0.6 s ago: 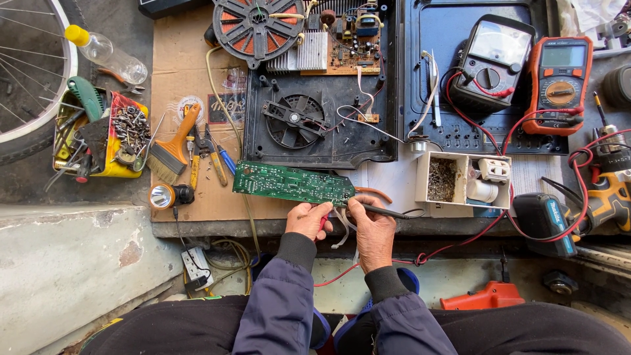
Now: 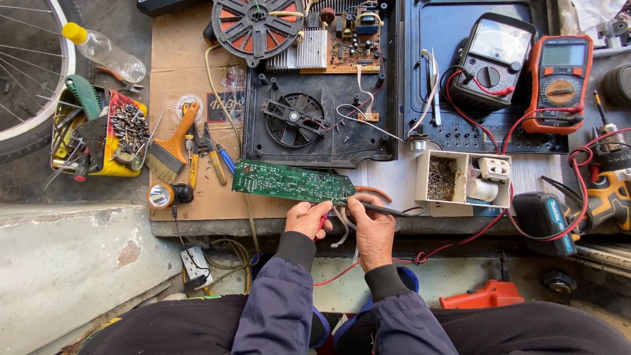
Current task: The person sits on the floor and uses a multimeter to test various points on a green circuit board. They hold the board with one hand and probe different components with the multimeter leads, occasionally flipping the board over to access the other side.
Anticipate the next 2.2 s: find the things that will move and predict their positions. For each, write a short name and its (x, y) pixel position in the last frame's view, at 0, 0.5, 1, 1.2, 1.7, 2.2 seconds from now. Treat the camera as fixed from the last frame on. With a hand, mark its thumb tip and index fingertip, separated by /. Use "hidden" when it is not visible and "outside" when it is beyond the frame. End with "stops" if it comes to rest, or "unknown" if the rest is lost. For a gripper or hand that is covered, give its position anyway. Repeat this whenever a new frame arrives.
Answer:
left hand: (330, 208)/(326, 207) (337, 192)/(318, 208) (337, 182)/(327, 185) (333, 194)/(316, 211) (332, 206)/(328, 208) (333, 203)/(325, 205)
right hand: (347, 200)/(350, 200) (361, 191)/(360, 192) (350, 192)/(350, 194) (362, 192)/(367, 193) (347, 200)/(348, 198) (349, 197)/(351, 195)

